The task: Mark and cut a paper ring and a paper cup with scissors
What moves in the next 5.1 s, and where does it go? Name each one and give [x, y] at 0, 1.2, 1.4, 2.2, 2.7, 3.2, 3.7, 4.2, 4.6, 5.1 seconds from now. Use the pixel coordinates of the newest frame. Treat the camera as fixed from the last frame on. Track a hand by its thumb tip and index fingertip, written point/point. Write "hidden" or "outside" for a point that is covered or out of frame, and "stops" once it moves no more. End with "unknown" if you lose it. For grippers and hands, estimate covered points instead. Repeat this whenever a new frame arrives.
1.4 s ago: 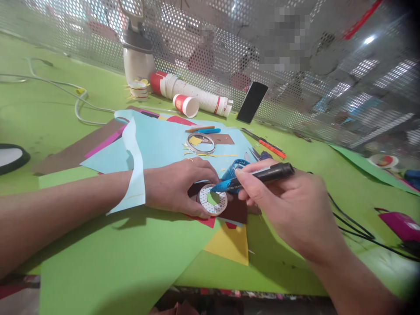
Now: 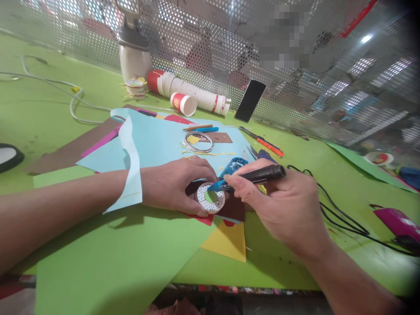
black marker with blue-painted tip: [247, 179] [296, 146] [276, 153] [290, 147] [258, 170] [246, 175] [243, 176] [242, 177] [242, 177] [246, 175]
right hand: [230, 177]/[237, 190] [291, 130]/[282, 147] [273, 146]/[264, 160] [293, 128]/[281, 148] [251, 160]/[245, 178] [235, 171]/[230, 182] [232, 173]/[227, 183] [231, 174]/[226, 185] [231, 174]/[227, 187] [236, 169]/[235, 187]

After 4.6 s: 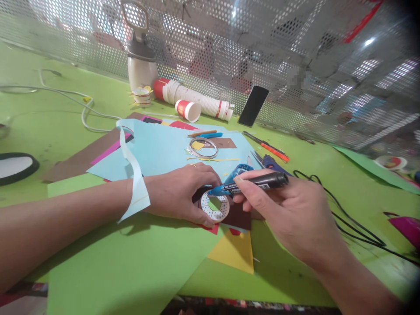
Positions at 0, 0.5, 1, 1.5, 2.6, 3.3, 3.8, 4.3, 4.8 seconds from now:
black marker with blue-painted tip: [248, 186] [252, 184] [254, 184] [251, 185] [248, 185] [251, 186] [261, 182] [253, 185] [250, 186]
right hand: [237, 182]/[233, 195] [242, 177]/[241, 195] [243, 177]/[241, 197] [240, 180]/[236, 196] [235, 182]/[236, 193] [241, 179]/[242, 196] [251, 175]/[246, 183] [243, 178]/[240, 195] [239, 181]/[236, 194]

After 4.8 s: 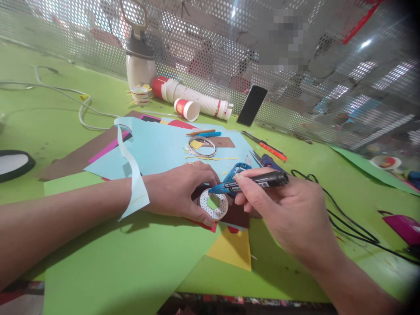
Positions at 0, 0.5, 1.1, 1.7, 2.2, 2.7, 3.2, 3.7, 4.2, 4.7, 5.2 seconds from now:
black marker with blue-painted tip: [248, 185] [245, 189] [247, 187] [256, 183] [251, 184] [250, 188] [250, 191] [263, 185] [253, 189] [250, 189] [249, 188]
left hand: [214, 228]/[219, 193] [212, 224]/[217, 196] [216, 220]/[221, 197] [213, 220]/[220, 196] [215, 220]/[221, 196] [215, 220]/[219, 197] [214, 220]/[220, 195] [217, 221]/[219, 197] [213, 221]/[219, 195] stops
right hand: [238, 179]/[234, 192] [231, 185]/[230, 194] [233, 185]/[233, 196] [244, 174]/[245, 195] [240, 179]/[237, 193] [236, 183]/[235, 194] [232, 184]/[240, 203] [249, 171]/[255, 197] [239, 178]/[239, 194] [235, 180]/[236, 193] [231, 181]/[237, 197]

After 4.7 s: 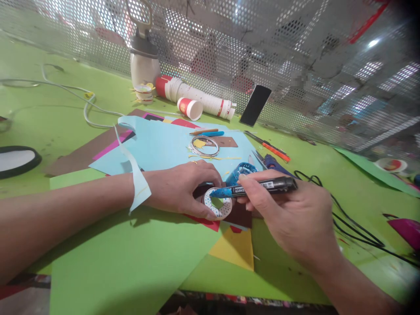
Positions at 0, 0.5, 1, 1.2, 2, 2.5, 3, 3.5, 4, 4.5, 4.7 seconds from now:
black marker with blue-painted tip: [254, 189] [252, 188] [266, 183] [261, 186] [255, 187] [254, 189] [274, 181] [258, 185] [255, 185] stops
right hand: [239, 179]/[240, 193] [234, 180]/[240, 196] [250, 171]/[253, 195] [245, 175]/[251, 195] [238, 180]/[241, 193] [236, 181]/[246, 202] [261, 165]/[268, 200] [243, 173]/[251, 195] [240, 175]/[246, 193] [242, 171]/[250, 198] [240, 173]/[248, 198]

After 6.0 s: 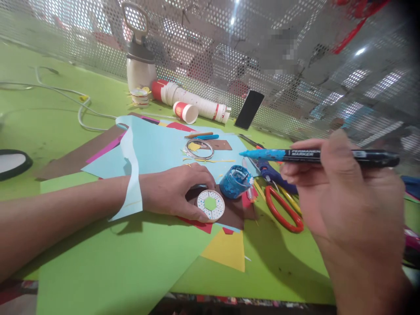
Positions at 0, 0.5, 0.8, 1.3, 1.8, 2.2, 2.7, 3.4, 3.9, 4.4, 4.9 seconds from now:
black marker with blue-painted tip: [316, 157] [251, 184] [247, 183] [244, 185] [244, 186] [242, 190] [242, 189] [254, 180] [246, 185] stops
right hand: [326, 134]/[305, 150] [238, 180]/[235, 191] [236, 181]/[233, 192] [234, 182]/[231, 194] [231, 184]/[229, 198] [228, 190]/[227, 200] [228, 192]/[227, 201] [242, 178]/[240, 190] [232, 182]/[231, 197] [231, 183]/[229, 196] [235, 185]/[232, 194]

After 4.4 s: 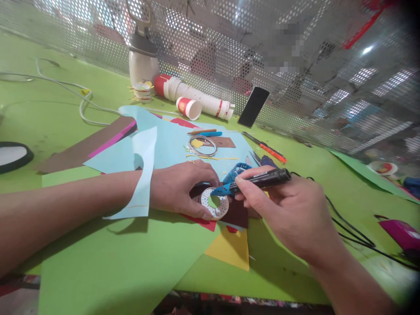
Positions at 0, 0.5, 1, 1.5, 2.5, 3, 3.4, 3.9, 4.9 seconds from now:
black marker with blue-painted tip: [251, 184] [253, 184] [254, 182] [250, 183] [248, 184] [297, 171] [316, 166] [322, 157] [264, 159]
paper cup with dotted white and green base: [215, 202] [214, 203] [215, 202] [214, 203] [214, 203] [214, 202] [213, 203] [213, 202] [216, 182]
left hand: [212, 220]/[218, 193] [213, 221]/[217, 195] [213, 218]/[218, 194] [212, 218]/[218, 194] [210, 218]/[218, 194] [212, 219]/[216, 195] [213, 218]/[218, 196] [214, 227]/[219, 192] [222, 201]/[221, 174]
right hand: [237, 181]/[235, 194] [241, 183]/[238, 192] [242, 179]/[239, 189] [237, 182]/[235, 193] [236, 182]/[237, 202] [283, 157]/[280, 174] [301, 150]/[300, 164] [316, 137]/[299, 158] [276, 141]/[269, 153]

